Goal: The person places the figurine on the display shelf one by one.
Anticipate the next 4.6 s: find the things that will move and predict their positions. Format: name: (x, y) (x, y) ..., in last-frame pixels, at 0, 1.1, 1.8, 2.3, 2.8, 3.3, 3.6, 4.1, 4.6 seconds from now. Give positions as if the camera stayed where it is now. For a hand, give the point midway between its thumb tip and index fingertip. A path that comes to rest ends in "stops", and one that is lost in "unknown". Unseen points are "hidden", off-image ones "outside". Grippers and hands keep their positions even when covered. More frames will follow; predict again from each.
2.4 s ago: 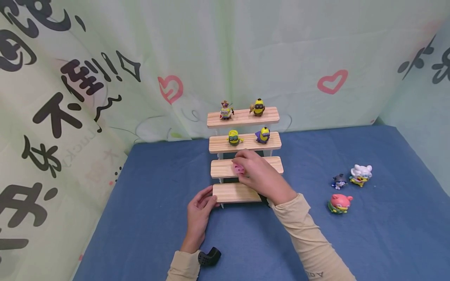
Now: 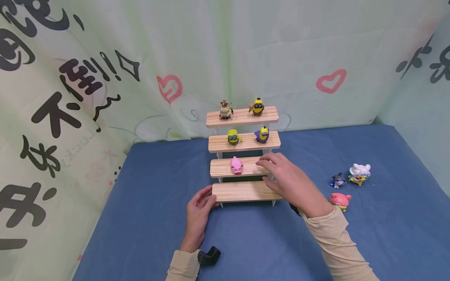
pink and green pig figurine: (340, 202) (340, 202) (340, 202) (340, 202) (336, 203) (336, 202) (336, 201) (328, 195) (323, 191)
right hand: (265, 172) (292, 181) (312, 187) (326, 191) (332, 195) (334, 200) (333, 199) (324, 192) (319, 189)

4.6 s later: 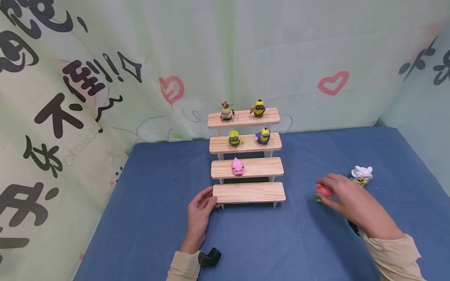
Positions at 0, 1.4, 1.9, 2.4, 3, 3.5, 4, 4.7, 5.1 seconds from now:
pink and green pig figurine: (323, 193) (292, 173) (285, 167) (277, 163) (270, 161) stops
right hand: (320, 191) (291, 173) (285, 168) (276, 163) (269, 160) (267, 157) (267, 157) (278, 160) (289, 160)

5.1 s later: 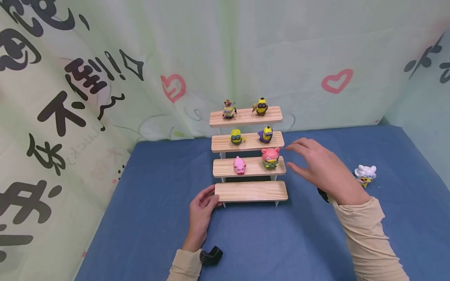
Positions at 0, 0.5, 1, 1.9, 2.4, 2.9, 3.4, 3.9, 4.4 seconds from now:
right hand: (291, 159) (305, 163) (317, 168) (333, 181) (336, 183) (338, 181) (340, 182) (340, 184) (335, 180)

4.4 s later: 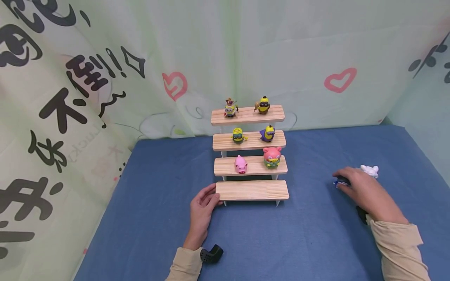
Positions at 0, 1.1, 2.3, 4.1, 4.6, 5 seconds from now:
small dark gray wolf figurine: (341, 181) (321, 179) (294, 182) (279, 185) stops
right hand: (337, 180) (318, 179) (292, 182) (280, 185) (287, 184) (296, 184)

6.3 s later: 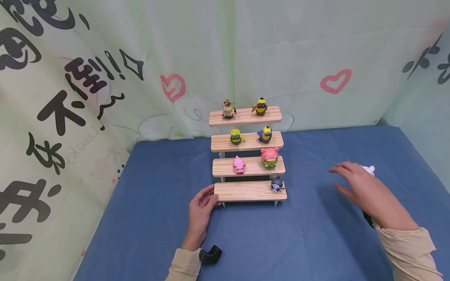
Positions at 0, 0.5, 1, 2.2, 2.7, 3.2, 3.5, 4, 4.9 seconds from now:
white and yellow sheep figurine: (369, 169) (369, 169) (369, 169) (362, 175) (362, 175) (355, 175) (346, 174) (336, 174) (318, 176)
right hand: (335, 180) (349, 175) (357, 173) (359, 172) (357, 173) (352, 173) (344, 172) (334, 173) (317, 177)

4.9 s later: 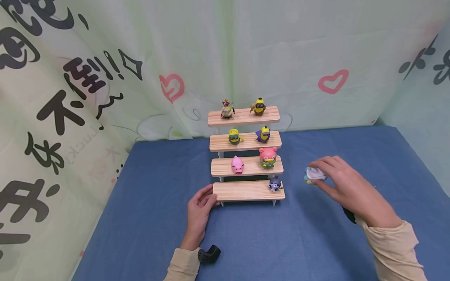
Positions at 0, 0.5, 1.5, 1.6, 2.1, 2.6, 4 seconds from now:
white and yellow sheep figurine: (314, 175) (306, 174) (281, 175) (278, 175) (267, 178) (257, 182) (250, 185)
right hand: (315, 176) (307, 177) (283, 176) (280, 177) (268, 178) (258, 182) (249, 183)

